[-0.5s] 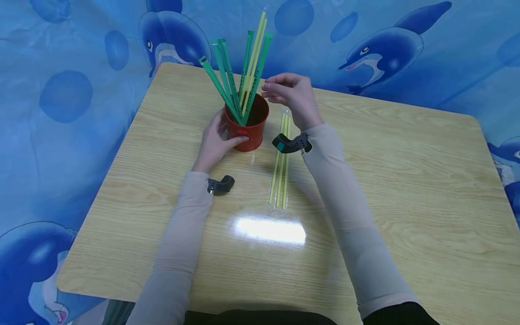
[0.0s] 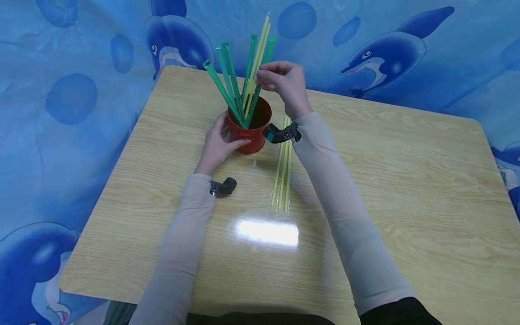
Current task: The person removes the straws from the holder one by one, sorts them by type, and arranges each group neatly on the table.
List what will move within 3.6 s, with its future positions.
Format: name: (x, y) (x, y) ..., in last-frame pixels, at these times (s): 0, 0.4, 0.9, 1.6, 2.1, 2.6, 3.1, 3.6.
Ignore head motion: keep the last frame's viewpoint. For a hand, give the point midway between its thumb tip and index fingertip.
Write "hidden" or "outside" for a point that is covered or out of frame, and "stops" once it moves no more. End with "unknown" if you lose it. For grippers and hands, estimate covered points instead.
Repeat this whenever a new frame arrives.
yellow wrapped straw: (257, 70) (258, 69) (255, 71) (251, 71) (261, 67) (276, 59) (286, 58) (294, 56)
right hand: (262, 69) (263, 67) (258, 68) (252, 72) (263, 68) (277, 60) (291, 54) (304, 46)

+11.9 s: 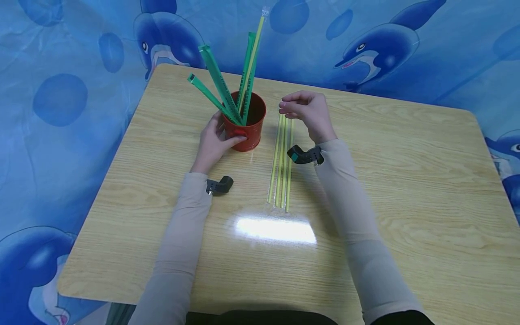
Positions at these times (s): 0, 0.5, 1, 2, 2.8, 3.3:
yellow wrapped straw: (251, 62) (251, 62) (251, 62) (248, 63) (263, 61) (272, 60)
right hand: (286, 101) (274, 83) (262, 61) (252, 55) (271, 49) (282, 47)

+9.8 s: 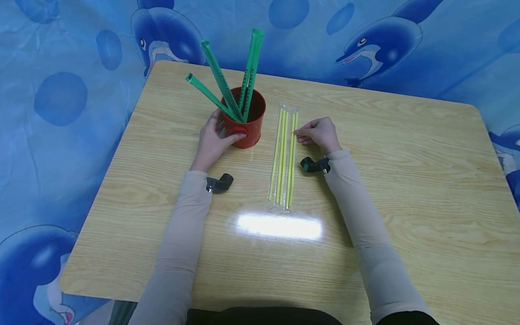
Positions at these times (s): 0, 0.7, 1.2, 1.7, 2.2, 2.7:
right hand: (301, 131) (302, 131) (303, 130) (290, 124) (272, 114) (248, 106)

